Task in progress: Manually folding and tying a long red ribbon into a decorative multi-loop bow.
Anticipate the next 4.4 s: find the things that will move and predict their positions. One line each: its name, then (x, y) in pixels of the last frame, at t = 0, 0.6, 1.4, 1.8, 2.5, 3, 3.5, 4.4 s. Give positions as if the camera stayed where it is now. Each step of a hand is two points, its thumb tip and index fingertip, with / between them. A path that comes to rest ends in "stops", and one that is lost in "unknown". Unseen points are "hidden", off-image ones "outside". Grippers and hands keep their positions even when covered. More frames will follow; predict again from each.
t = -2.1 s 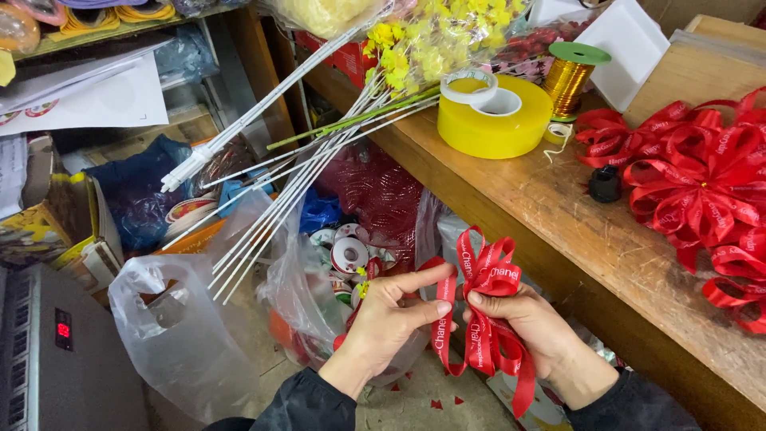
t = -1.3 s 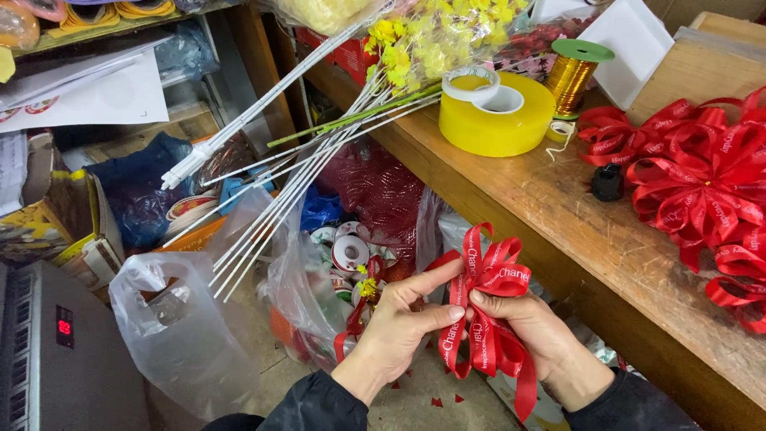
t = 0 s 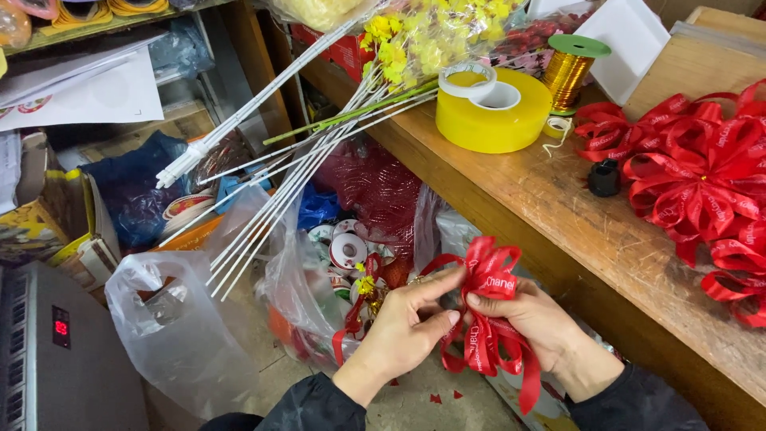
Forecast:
red printed ribbon bow: (483, 306) (511, 325) (519, 289) (521, 290) (489, 298) (486, 300) (484, 300) (539, 253)
left hand: (456, 315)/(467, 263) (434, 282)/(455, 299) (429, 295)/(444, 261) (427, 282)/(431, 262) (457, 312)/(463, 257) (459, 316)/(469, 260) (458, 315)/(469, 261) (423, 277)/(460, 273)
right hand: (469, 300)/(469, 294) (500, 331)/(496, 323) (504, 287)/(500, 278) (505, 288)/(504, 277) (477, 295)/(470, 292) (475, 295)/(464, 279) (471, 294)/(470, 275) (539, 250)/(543, 238)

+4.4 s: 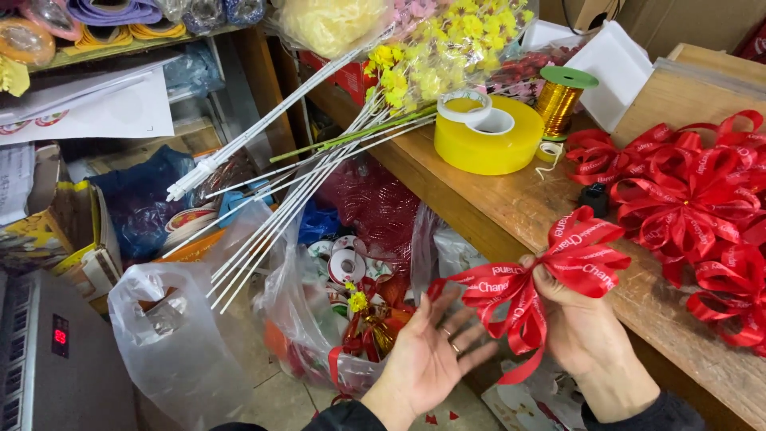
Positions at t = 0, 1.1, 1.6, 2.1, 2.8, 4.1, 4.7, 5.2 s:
red printed ribbon bow: (536, 273) (497, 316) (477, 327) (489, 320) (485, 324) (485, 326) (481, 324) (468, 322)
left hand: (424, 294)/(459, 291) (416, 293)/(400, 284) (438, 321)/(444, 289) (449, 324)/(448, 275) (464, 340)/(463, 283) (458, 343)/(471, 290) (452, 340)/(469, 286) (457, 320)/(449, 313)
right hand: (536, 270)/(540, 258) (487, 313)/(482, 301) (466, 324)/(463, 321) (476, 312)/(467, 310) (477, 315)/(469, 302) (476, 320)/(474, 312) (467, 316)/(467, 301) (461, 316)/(472, 297)

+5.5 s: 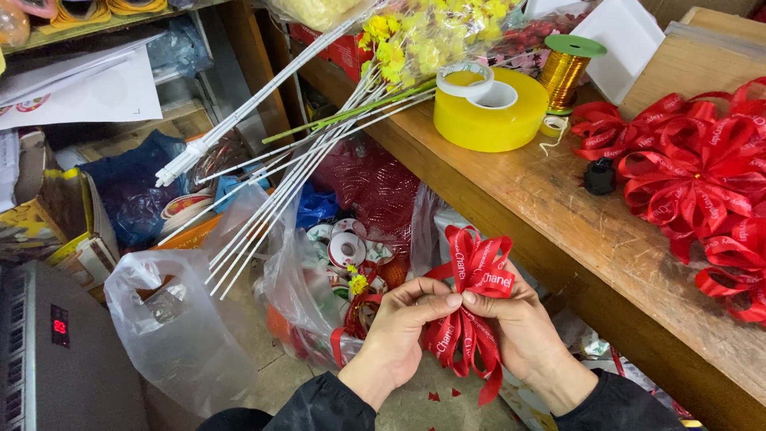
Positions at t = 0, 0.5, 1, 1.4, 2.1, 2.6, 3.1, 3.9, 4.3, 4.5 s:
red printed ribbon bow: (469, 304) (458, 306) (311, 250) (243, 255) (252, 250) (370, 294) (385, 287) (374, 281) (382, 288) (395, 292)
gold twist tie: hidden hidden hidden hidden (389, 259) (514, 227) (407, 300) (391, 293) (385, 295) (391, 292)
left hand: (459, 300)/(450, 296) (455, 300)/(448, 298) (302, 246)/(297, 243) (235, 252)/(230, 253) (245, 250)/(240, 251) (356, 301)/(359, 301) (365, 304)/(368, 303) (364, 281)/(362, 273) (372, 287)/(369, 277) (389, 291)/(388, 286)
right hand: (463, 297)/(473, 269) (456, 302)/(465, 249) (416, 286)/(413, 274) (372, 320)/(379, 323) (396, 277)/(393, 277) (512, 267)/(498, 255) (426, 316)/(421, 335) (424, 322)/(422, 336) (438, 302)/(420, 292) (403, 305)/(401, 303)

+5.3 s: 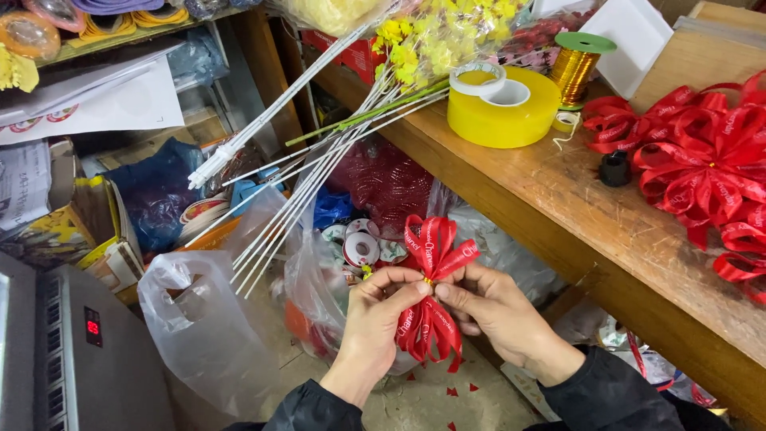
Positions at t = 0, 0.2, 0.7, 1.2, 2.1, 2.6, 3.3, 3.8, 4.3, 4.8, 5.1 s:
red printed ribbon bow: (430, 285) (431, 283) (431, 287) (435, 296) (435, 303) (439, 300) (439, 281) (443, 280) (449, 284) (446, 281) (453, 286)
gold twist tie: (427, 281) (428, 279) (431, 281) (442, 293) (449, 297) (459, 294) (472, 271) (476, 264) (486, 261) (472, 268) (473, 273)
left hand: (427, 286)/(422, 278) (428, 283)/(421, 274) (427, 287)/(431, 278) (432, 287)/(427, 283) (438, 294)/(440, 292) (440, 289)/(439, 288) (438, 269)/(438, 269) (443, 269)/(440, 268) (449, 273)/(446, 271) (445, 267)/(443, 269) (454, 275)/(452, 271)
right hand: (439, 290)/(435, 283) (439, 284)/(442, 285) (446, 285)/(432, 276) (450, 295)/(440, 285) (456, 302)/(442, 292) (476, 297)/(464, 292) (473, 279)/(472, 271) (473, 274)/(469, 271) (484, 266)/(482, 279) (475, 288)/(470, 276) (483, 287)/(475, 275)

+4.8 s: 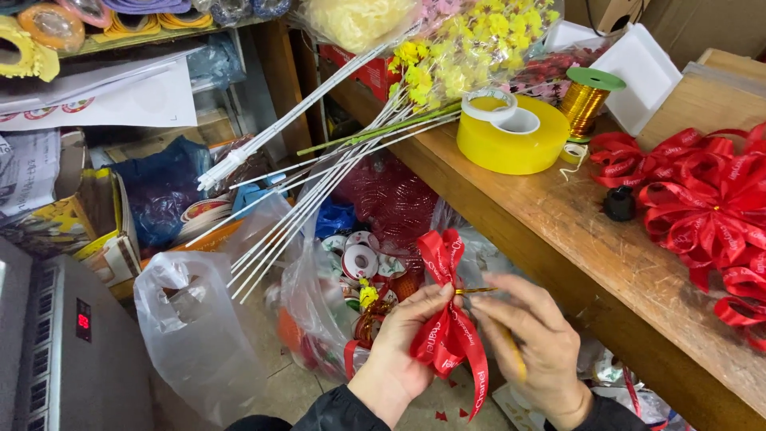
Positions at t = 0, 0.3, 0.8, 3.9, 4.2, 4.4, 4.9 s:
red printed ribbon bow: (449, 302) (455, 307) (489, 326) hidden (485, 309) (478, 338) (480, 319)
gold twist tie: (476, 291) (477, 297) (520, 314) hidden (503, 359) hidden hidden
left hand: (448, 288)/(446, 289) (456, 296)/(454, 292) (491, 323)/(489, 316) unknown
right hand: (479, 312)/(475, 299) (487, 311)/(479, 298) (493, 302)/(488, 292) unknown

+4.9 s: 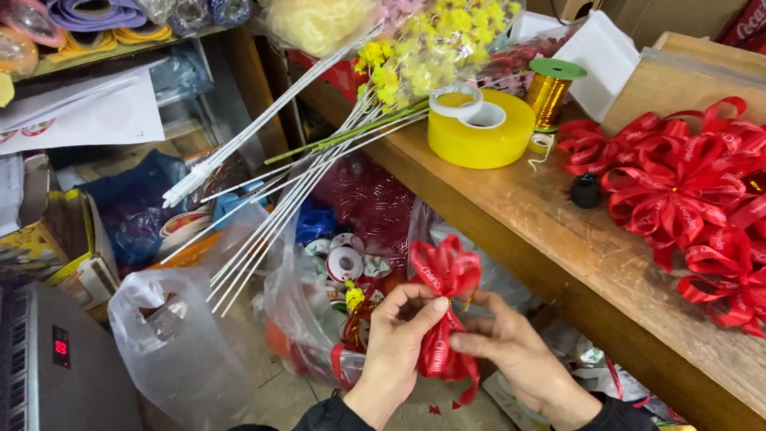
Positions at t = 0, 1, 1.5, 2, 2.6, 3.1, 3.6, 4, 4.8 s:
red printed ribbon bow: (445, 306) (479, 316) (479, 314) (476, 321) (477, 322) (472, 325) (467, 308) (498, 306) (493, 329)
gold twist tie: hidden hidden hidden (477, 321) (478, 320) (471, 313) (465, 305) (495, 303) hidden
left hand: (444, 303)/(436, 296) (464, 325)/(457, 308) (450, 311)/(422, 289) (459, 308)/(462, 311) (480, 338)/(480, 313) (456, 329)/(456, 331) (457, 299)/(461, 307) (469, 314)/(467, 309) (477, 343)/(486, 321)
right hand: (458, 333)/(455, 294) (491, 326)/(483, 300) (481, 307)/(477, 310) (485, 315)/(490, 302) (488, 313)/(490, 309) (477, 326)/(475, 328) (492, 304)/(493, 313) (502, 297)/(502, 303) (489, 319)/(486, 315)

